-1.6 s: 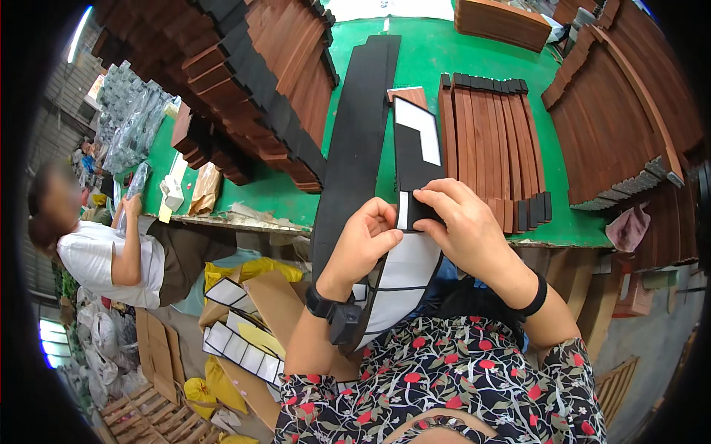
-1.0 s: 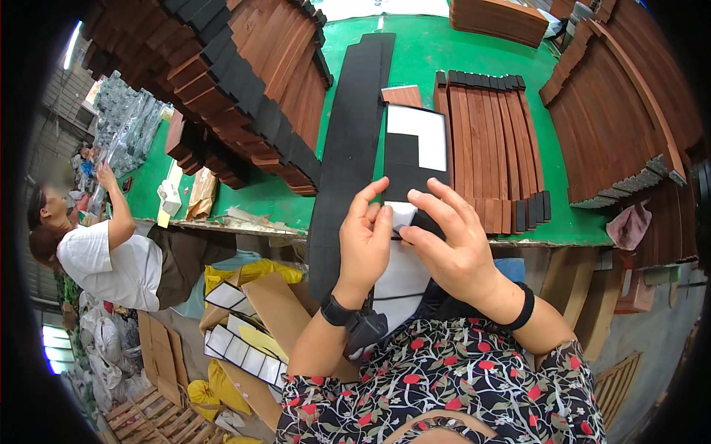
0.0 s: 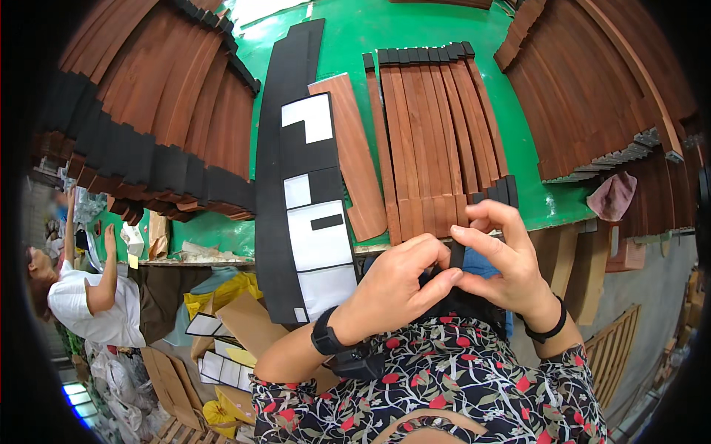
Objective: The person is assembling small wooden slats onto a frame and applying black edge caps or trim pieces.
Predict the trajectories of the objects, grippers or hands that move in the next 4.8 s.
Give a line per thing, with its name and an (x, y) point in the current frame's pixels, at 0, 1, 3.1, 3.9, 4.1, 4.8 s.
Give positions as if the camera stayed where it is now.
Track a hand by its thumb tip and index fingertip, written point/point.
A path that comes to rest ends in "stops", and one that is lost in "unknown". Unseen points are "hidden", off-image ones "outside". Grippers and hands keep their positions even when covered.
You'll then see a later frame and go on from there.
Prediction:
black foam pad: (455, 255) (468, 256) hidden (466, 217) stops
right hand: (455, 270)/(455, 228) (470, 281)/(472, 254) unknown

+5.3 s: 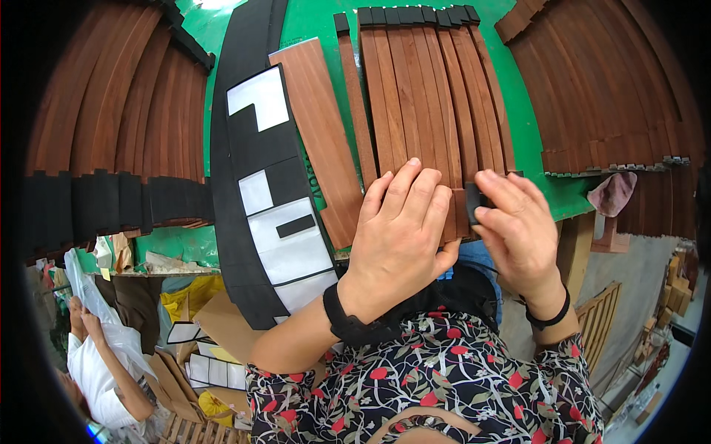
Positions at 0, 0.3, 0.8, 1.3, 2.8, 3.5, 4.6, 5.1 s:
white backing sheet with black foam pads: (280, 215) (280, 215) (280, 215) (280, 215) (280, 215) (280, 215) (297, 222) (266, 205)
black foam pad: (473, 204) (463, 211) (462, 210) (463, 210) (466, 218) stops
black foam pad: (295, 225) (295, 225) (295, 225) (295, 225) (295, 225) (295, 225) (310, 238) (412, 259)
right hand: (480, 222)/(488, 210) (468, 232)/(474, 219) (469, 236)/(472, 222) (467, 235)/(472, 224) (462, 250)/(462, 207) (476, 230)/(462, 190) (322, 249)/(309, 234) (423, 252)/(374, 232)

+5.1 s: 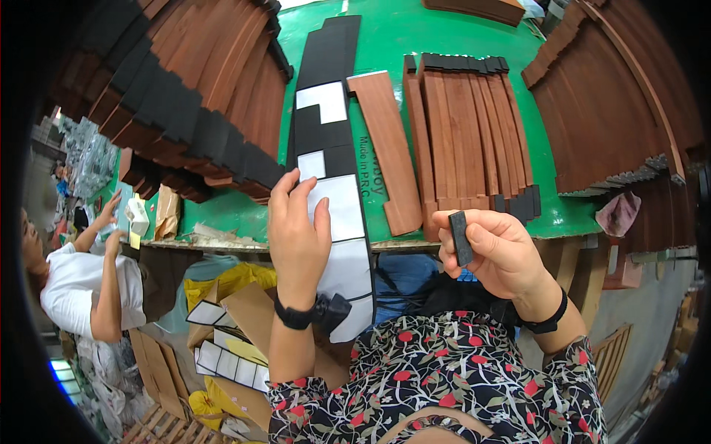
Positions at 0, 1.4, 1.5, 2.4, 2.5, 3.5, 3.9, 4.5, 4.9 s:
black foam pad: (460, 238) (481, 280) (483, 278) (496, 220) (495, 220) (482, 217) stops
left hand: (320, 202)/(311, 183) (457, 287)/(451, 273) (458, 287)/(452, 272) (461, 248)/(472, 195) (460, 248)/(471, 195) (461, 247)/(468, 200) (461, 247)/(468, 199) (463, 241)/(467, 196) (464, 245)/(469, 192)
right hand: (470, 227)/(433, 215) (465, 317)/(476, 286) (467, 314)/(478, 284) (485, 248)/(499, 220) (485, 248)/(499, 220) (481, 244)/(488, 217) (480, 244)/(486, 216) (477, 252)/(485, 216) (481, 243)/(485, 234)

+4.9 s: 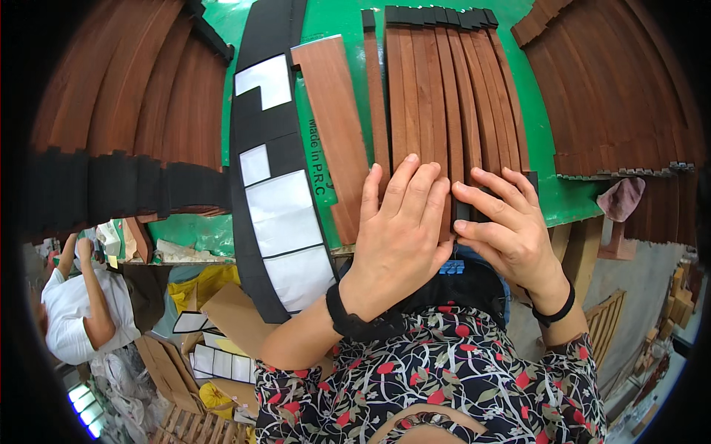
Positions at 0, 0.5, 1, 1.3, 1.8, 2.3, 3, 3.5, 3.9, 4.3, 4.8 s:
white backing sheet with black foam pads: (278, 194) (278, 194) (281, 206) (287, 206) (289, 202) (290, 202) (312, 234) (300, 202) (293, 211) stops
black foam pad: hidden hidden hidden hidden hidden hidden (333, 210) (368, 206) (394, 226) (371, 267) (464, 210)
left hand: (443, 237)/(445, 178) (278, 236)/(239, 204) (252, 233)/(244, 219) (262, 215)/(250, 208) (308, 187)/(271, 179) (290, 185)/(254, 148) (297, 249)/(291, 190) (278, 157)/(243, 120) (385, 241)/(371, 229) (385, 267)/(373, 264) (428, 248)/(415, 192)
right hand: (462, 238)/(467, 228) (442, 251)/(447, 234) (347, 276)/(346, 261) (339, 245)/(339, 230) (335, 234)/(332, 220) (332, 221)/(333, 206) (331, 226)/(317, 189) (368, 212)/(373, 189) (388, 244)/(374, 201) (384, 278)/(384, 242) (460, 243)/(475, 217)

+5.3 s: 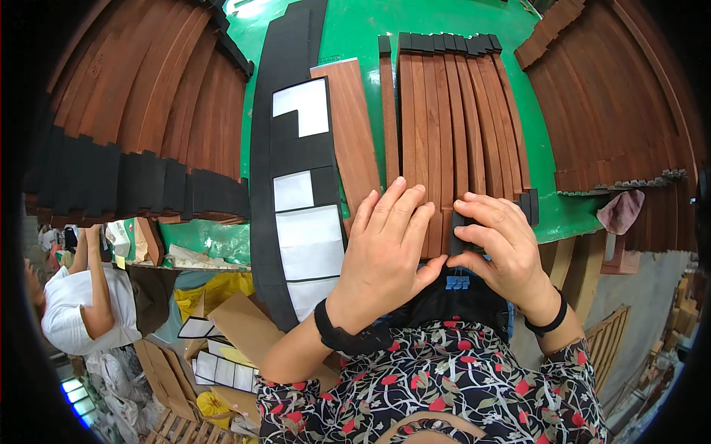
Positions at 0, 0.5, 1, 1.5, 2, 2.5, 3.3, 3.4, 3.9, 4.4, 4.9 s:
white backing sheet with black foam pads: (308, 222) (308, 222) (308, 222) (308, 222) (308, 222) (308, 222) (318, 213) (318, 212) (321, 262) (333, 266) (336, 267)
black foam pad: (324, 185) (324, 185) (324, 185) (324, 185) (324, 185) (324, 185) (324, 185) (324, 185) (345, 230) (355, 245) (362, 244)
left hand: (433, 258)/(431, 205) (433, 257)/(430, 210) (434, 258)/(430, 210) (435, 257)/(431, 209) (436, 255)/(432, 209) (432, 254)/(430, 192) (306, 196)/(271, 158) (306, 194)/(275, 157) (303, 250)/(322, 208) (316, 221)/(331, 204) (355, 244)/(342, 208)

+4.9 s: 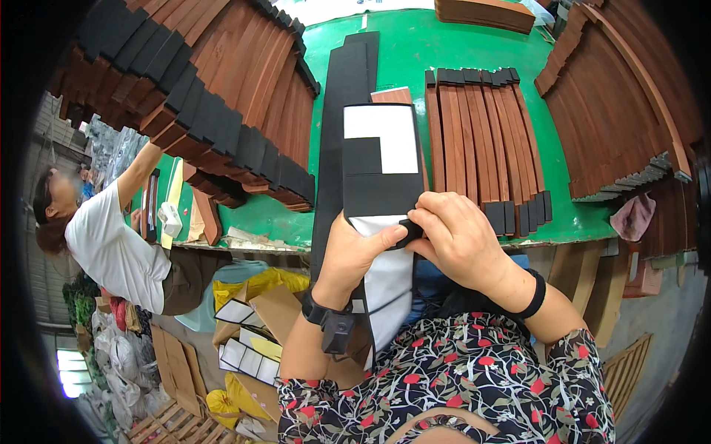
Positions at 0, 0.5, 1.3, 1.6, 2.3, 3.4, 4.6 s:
white backing sheet with black foam pads: (386, 251) (383, 250) (383, 212) (384, 194) stops
black foam pad: (409, 231) (417, 229) (483, 208) (498, 216) (480, 228) (475, 226) (474, 226)
left hand: (404, 227)/(395, 201) (401, 216)/(392, 193) (392, 175)/(376, 157) (384, 146)/(354, 109) (459, 252)/(462, 206) stops
right hand: (416, 247)/(415, 213) (416, 250)/(418, 215) (462, 225)/(491, 185) (493, 232)/(509, 188) (484, 252)/(483, 204) (482, 250)/(480, 203) (480, 246)/(478, 218)

